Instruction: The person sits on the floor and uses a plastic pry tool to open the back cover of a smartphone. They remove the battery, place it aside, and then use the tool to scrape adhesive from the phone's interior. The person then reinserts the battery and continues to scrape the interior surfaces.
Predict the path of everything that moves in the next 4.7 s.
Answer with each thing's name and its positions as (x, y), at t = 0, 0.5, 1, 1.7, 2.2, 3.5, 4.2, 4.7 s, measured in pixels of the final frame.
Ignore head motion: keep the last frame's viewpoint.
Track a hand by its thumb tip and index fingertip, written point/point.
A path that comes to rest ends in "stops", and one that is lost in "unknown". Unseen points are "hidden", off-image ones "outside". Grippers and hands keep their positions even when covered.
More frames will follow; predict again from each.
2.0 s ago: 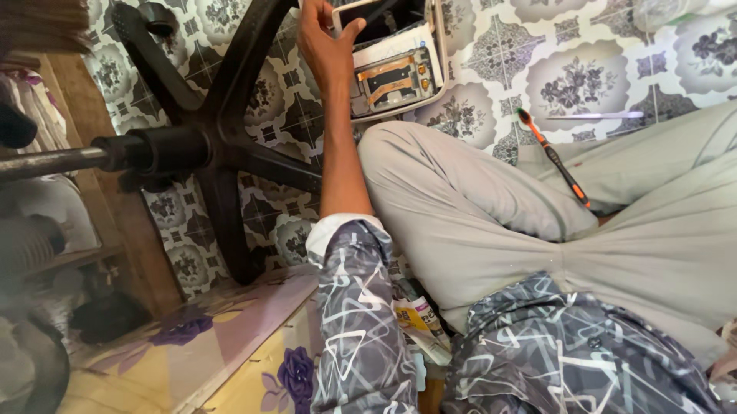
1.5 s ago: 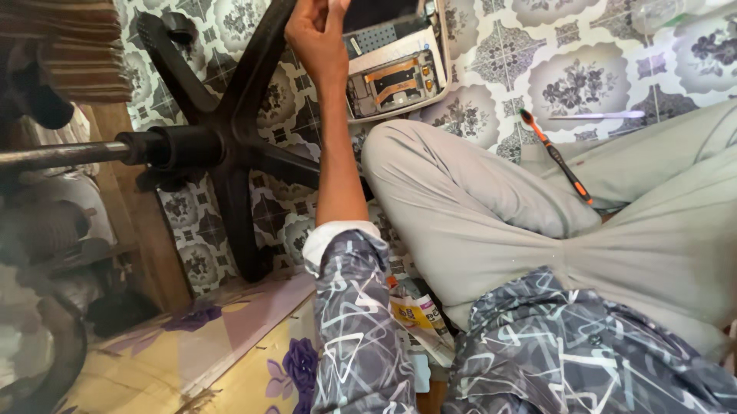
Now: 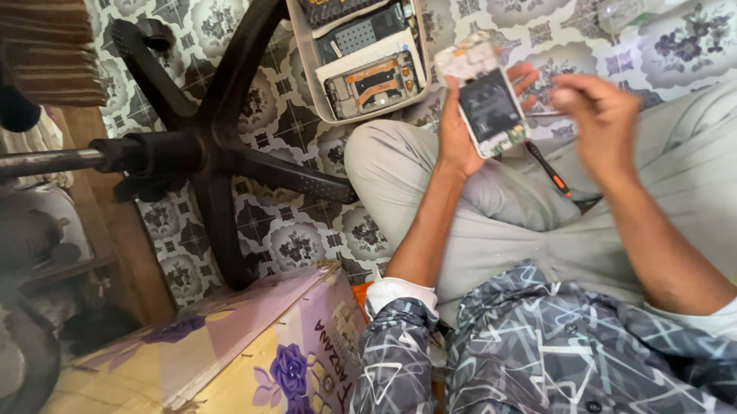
white opened smartphone: (484, 98) (453, 95) (494, 87) (523, 86) (525, 88) (529, 93) (555, 97) (546, 88)
black phone battery: (488, 106) (461, 102) (504, 94) (533, 94) (533, 95) (587, 45) stops
thin silvery pry tool: (550, 114) (550, 114) (571, 136) (569, 134) (563, 133) (609, 99) (600, 88) (611, 122)
left hand: (445, 78)/(502, 56) (411, 85)/(465, 57) (446, 84)/(509, 51) (474, 82)/(540, 57) (479, 76)/(549, 55) (491, 70)/(554, 54) (561, 91)/(586, 87) (545, 76)/(574, 75)
right hand: (562, 97)/(559, 91) (556, 112)/(560, 113) (567, 142)/(557, 136) (558, 150)/(548, 152) (560, 150)/(548, 157) (602, 117)/(590, 119) (596, 109)/(597, 105) (604, 142)/(603, 140)

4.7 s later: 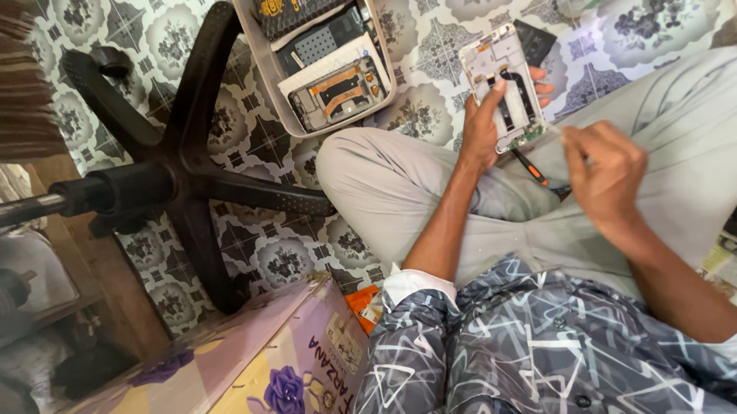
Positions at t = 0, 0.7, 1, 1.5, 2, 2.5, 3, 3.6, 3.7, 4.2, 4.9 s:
thin silvery pry tool: (554, 129) (546, 80) (545, 98) (540, 85) (518, 104) (498, 112) (509, 99) (510, 114) (513, 114) (516, 147) (520, 143)
left hand: (500, 79)/(528, 74) (510, 88)/(521, 79) (506, 90)/(523, 81) (507, 93)/(514, 84) (499, 95)/(522, 91) (472, 96)/(509, 84) (475, 94)/(510, 81) (475, 92)/(528, 86) (472, 88)/(532, 86) (466, 87)/(529, 87) (454, 92)/(515, 88)
right hand: (564, 138)/(562, 137) (569, 105)/(561, 101) (565, 116)/(555, 103) (566, 105)/(558, 96) (535, 110)/(528, 110) (519, 117)/(512, 113) (527, 124)/(520, 120) (534, 135)/(526, 129) (534, 133)/(525, 125) (532, 153)/(522, 139) (536, 156)/(529, 147)

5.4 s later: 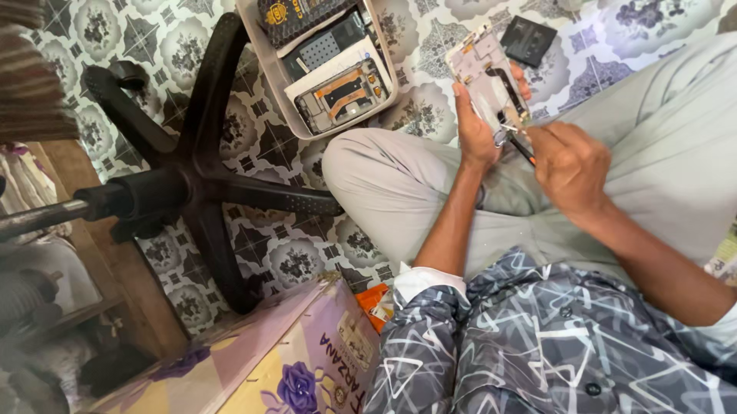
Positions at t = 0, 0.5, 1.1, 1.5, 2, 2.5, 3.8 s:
white opened smartphone: (488, 85) (485, 91) (499, 98) (506, 102) (498, 90) stops
thin silvery pry tool: (515, 130) (539, 120) (538, 96) (535, 87) (510, 91) (509, 122) (516, 144)
left hand: (449, 86)/(510, 77) (450, 89)/(510, 74) (466, 100)/(507, 80) (480, 104)/(491, 81) (469, 93)/(503, 78) (468, 84)/(514, 77) (455, 86)/(519, 83)
right hand: (536, 143)/(526, 135) (560, 124)/(557, 126) (553, 107)/(548, 108) (547, 93)/(547, 104) (531, 107)/(525, 111) (523, 122)/(515, 123) (543, 148)/(535, 143)

